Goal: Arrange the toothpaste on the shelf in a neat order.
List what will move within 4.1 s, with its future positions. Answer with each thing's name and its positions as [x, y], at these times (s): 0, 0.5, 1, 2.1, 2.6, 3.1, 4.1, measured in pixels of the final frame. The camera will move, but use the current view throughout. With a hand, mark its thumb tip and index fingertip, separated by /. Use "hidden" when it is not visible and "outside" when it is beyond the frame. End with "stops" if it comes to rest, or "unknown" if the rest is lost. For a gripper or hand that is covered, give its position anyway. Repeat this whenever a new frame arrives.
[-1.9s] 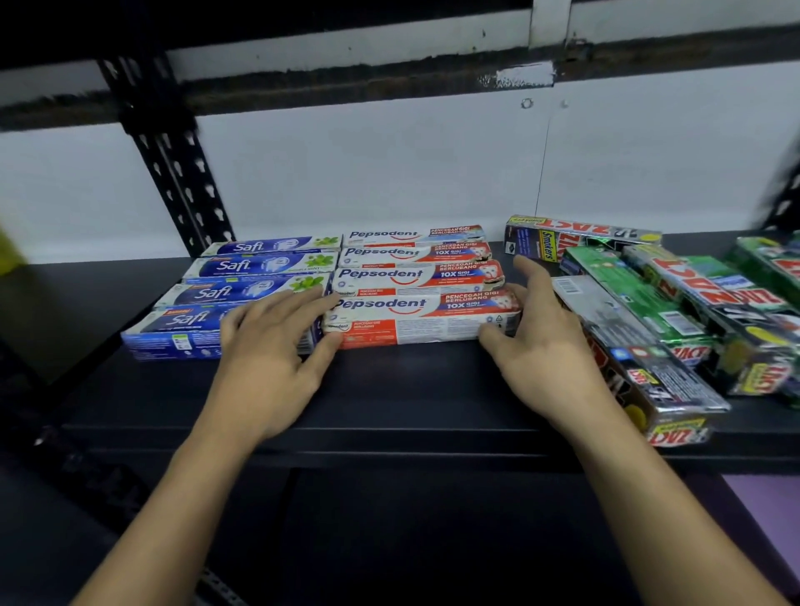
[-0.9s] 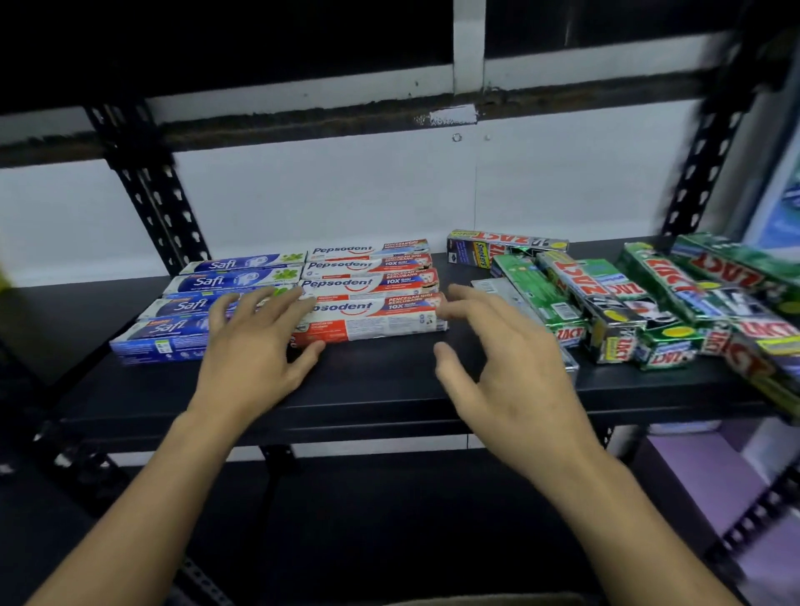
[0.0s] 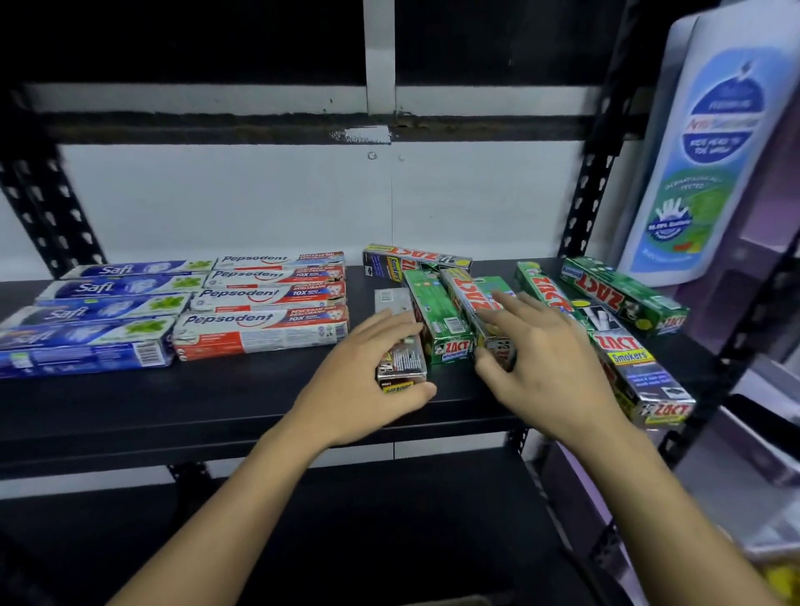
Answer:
black Zact Smokers toothpaste box: [400, 340] [400, 343] [401, 340] [447, 328] [443, 334] stops
green Zact toothpaste box: [438, 312] [451, 347] [466, 350] [644, 305] [632, 298] hidden hidden
left hand: [435, 387]/[426, 321] [437, 391]/[419, 320] [436, 391]/[418, 319] [481, 380]/[462, 309] [466, 352]/[442, 297] [332, 325]/[311, 296] [339, 324]/[315, 292]
right hand: [480, 352]/[478, 311] [452, 411]/[468, 374] [478, 401]/[486, 357] [653, 339]/[666, 315] [630, 310]/[632, 284] [446, 262]/[445, 248] [389, 267]/[392, 250]

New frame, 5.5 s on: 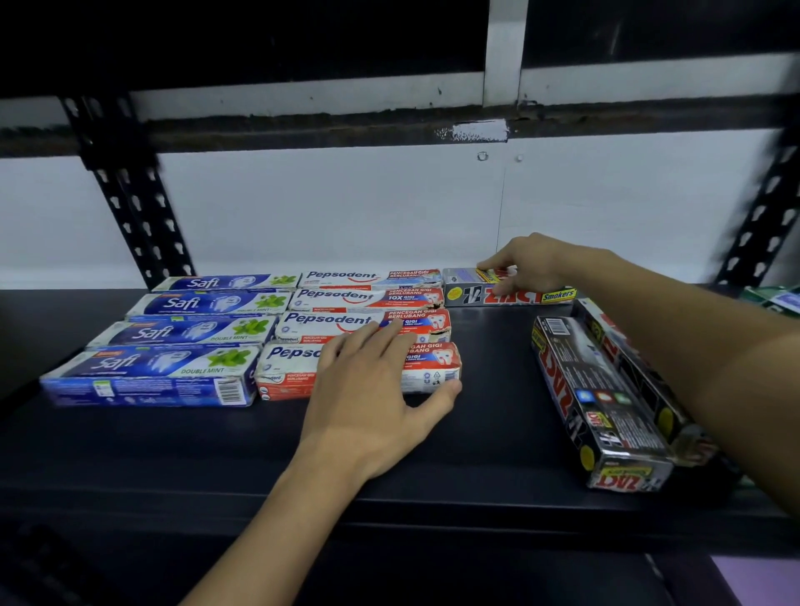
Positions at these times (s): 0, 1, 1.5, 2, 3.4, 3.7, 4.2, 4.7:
green Zact toothpaste box: [689, 372] [689, 372] [689, 372] [689, 372] [684, 278] [677, 278] [637, 292] [637, 292]
green Zact toothpaste box: [775, 300] [775, 300] [775, 300] [775, 300] [775, 300] [775, 300] [779, 386] [728, 242]
left hand: [461, 379]/[418, 325] [462, 380]/[417, 326] [459, 384]/[434, 331] [702, 410]/[640, 331] [679, 414]/[612, 354] [680, 413]/[612, 351] [676, 411]/[608, 353] [693, 430]/[615, 356]
right hand: [490, 290]/[479, 262] [578, 285]/[566, 243] [762, 429]/[722, 396] [724, 516]/[754, 432] [674, 291]/[695, 251] [693, 341]/[716, 285] [705, 318]/[679, 272] [713, 223]/[724, 164]

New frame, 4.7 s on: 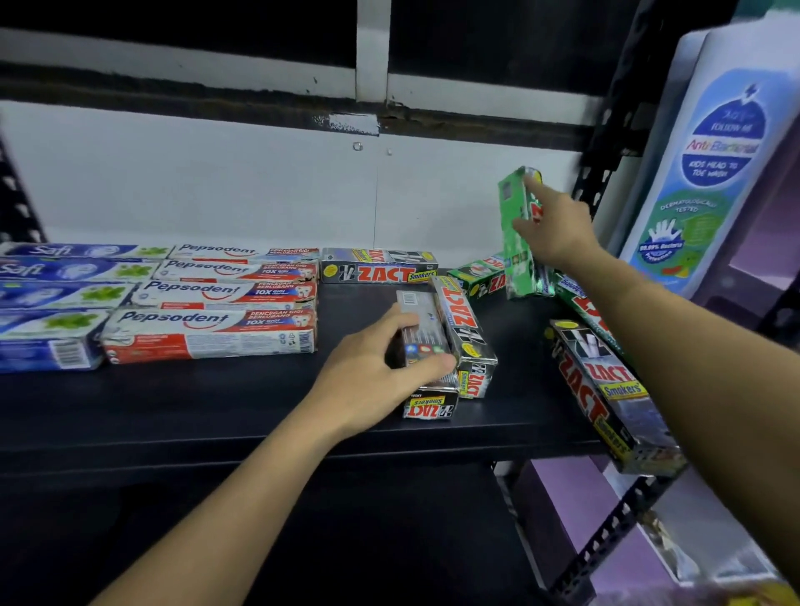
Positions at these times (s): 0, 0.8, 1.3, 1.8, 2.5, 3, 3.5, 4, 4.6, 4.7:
black Zact Smokers toothpaste box: [425, 350] [423, 352] [415, 344] [361, 355] [401, 360] [386, 318] [382, 286] stops
black Zact Smokers toothpaste box: [462, 335] [465, 337] [488, 333] [493, 334] [515, 340] stops
green Zact toothpaste box: [522, 232] [526, 270] stops
left hand: [459, 360]/[431, 315] [458, 380]/[430, 326] [422, 374]/[420, 348] [350, 363]/[340, 340] [311, 333]/[307, 324] [275, 314]/[267, 286] [284, 319]/[271, 293] [290, 319]/[274, 289] stops
right hand: [522, 219]/[531, 174] [457, 312]/[455, 301] [474, 350]/[492, 336] [502, 361]/[498, 341] [413, 374]/[415, 331] [396, 324]/[399, 293] [387, 296]/[382, 267] [379, 285]/[381, 256] stops

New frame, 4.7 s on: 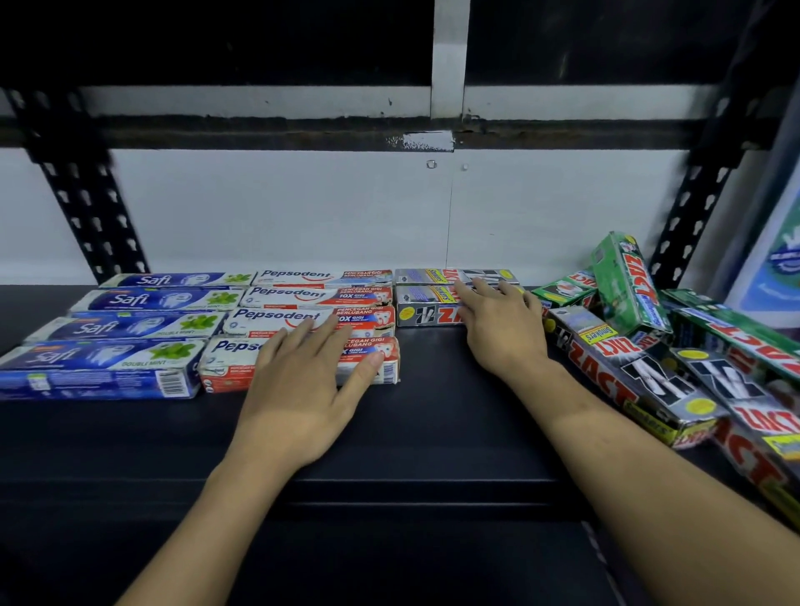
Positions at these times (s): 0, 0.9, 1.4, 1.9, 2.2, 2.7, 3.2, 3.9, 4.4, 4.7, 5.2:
black Zact Smokers toothpaste box: [630, 375] [630, 375] [630, 375] [594, 363] [541, 399] [511, 369] [474, 344] [471, 335] [481, 334] stops
left hand: [377, 352]/[354, 321] [377, 354]/[353, 321] [378, 358]/[353, 328] [378, 361]/[351, 329] [377, 361]/[351, 328] [376, 362]/[350, 328] [376, 363]/[350, 327] [389, 368]/[374, 328] [436, 335]/[427, 319] [426, 324]/[424, 312] [423, 317]/[420, 306]
right hand: [463, 305]/[458, 279] [462, 306]/[459, 277] [492, 337]/[485, 299] [615, 409]/[613, 379] [566, 431]/[534, 379] [527, 387]/[530, 346] [491, 360]/[496, 325] [495, 350]/[531, 296] [503, 343]/[553, 303] [512, 340]/[550, 305] [529, 331]/[554, 300]

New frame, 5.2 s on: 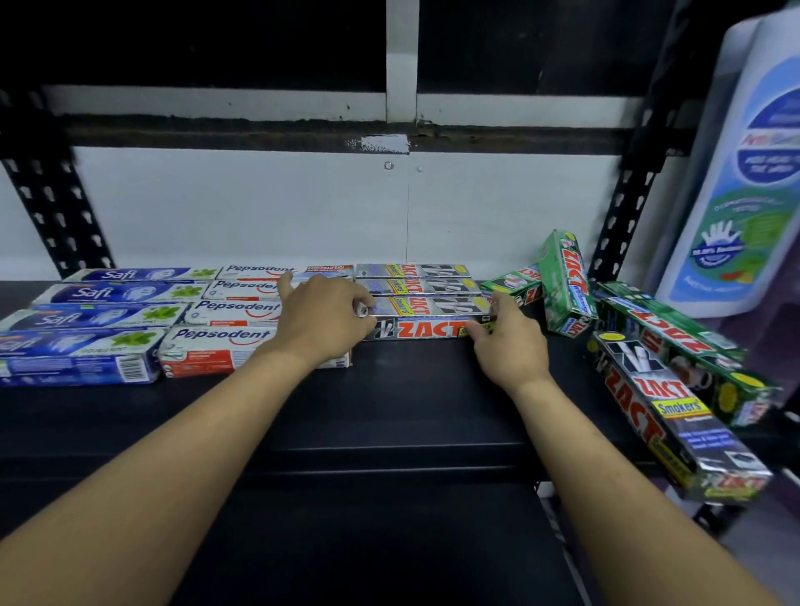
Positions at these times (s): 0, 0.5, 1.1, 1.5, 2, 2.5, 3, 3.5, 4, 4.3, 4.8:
black Zact Smokers toothpaste box: [669, 410] [669, 410] [669, 410] [669, 410] [635, 419] [536, 408] [468, 401] [440, 359] [436, 342] stops
left hand: [374, 306]/[372, 297] [374, 311]/[371, 302] [448, 395]/[442, 365] [444, 395]/[439, 368] [444, 398]/[434, 371] [462, 435]/[480, 398] [421, 433]/[415, 383] [333, 310]/[322, 291] [369, 353]/[357, 327] [365, 355]/[360, 330] [363, 351]/[362, 324]
right hand: [472, 319]/[496, 291] [471, 319]/[494, 292] [480, 325]/[498, 284] [541, 354]/[544, 317] [627, 416]/[623, 386] [515, 426]/[507, 413] [510, 413]/[498, 382] [469, 373]/[470, 343] [473, 354]/[480, 316] [477, 355]/[496, 308] [474, 351]/[499, 303]

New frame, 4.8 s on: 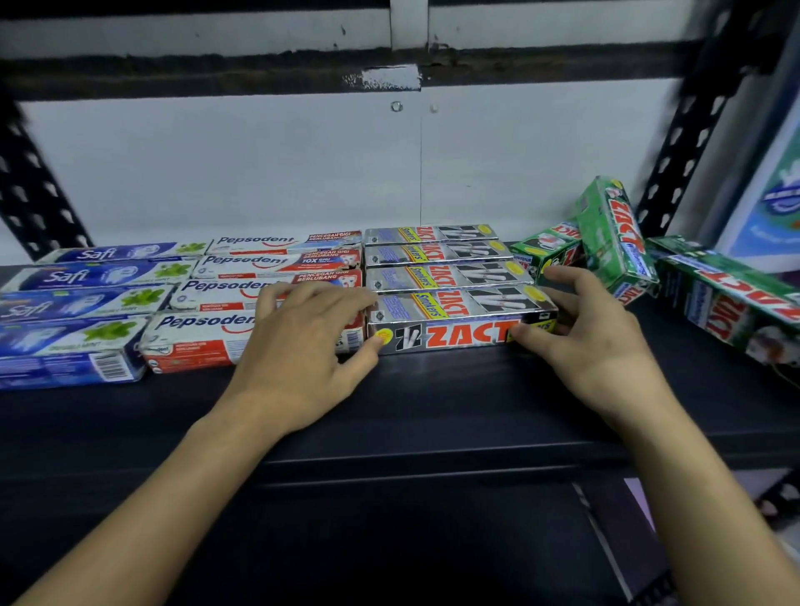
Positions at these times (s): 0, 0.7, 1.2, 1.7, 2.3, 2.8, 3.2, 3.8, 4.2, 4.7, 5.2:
black Zact Smokers toothpaste box: [461, 317] [462, 317] [462, 318] [461, 318] [493, 309] [456, 319] stops
green Zact toothpaste box: [550, 247] [550, 247] [550, 247] [550, 247] [550, 247] [550, 247] [550, 247] [550, 247] [550, 247] [546, 253] [556, 264]
green Zact toothpaste box: [615, 239] [615, 239] [615, 239] [615, 239] [615, 239] [617, 228] [641, 267] [703, 343] [700, 353] stops
left hand: [380, 336]/[378, 302] [382, 333]/[383, 300] [378, 334]/[379, 303] [379, 334]/[380, 305] [532, 303]/[506, 250] [522, 314]/[512, 277] [524, 316]/[511, 275] [514, 322]/[505, 285] [511, 305]/[484, 286] [506, 295]/[482, 298] [509, 298]/[484, 290]
right hand: [512, 328]/[540, 270] [517, 326]/[542, 270] [518, 325]/[541, 270] [521, 324]/[543, 269] [549, 306]/[565, 268] [603, 270]/[639, 236] [645, 298]/[666, 262] [705, 400]/[740, 332] [660, 284]/[660, 250] [555, 234]/[540, 223] [567, 249]/[554, 249]

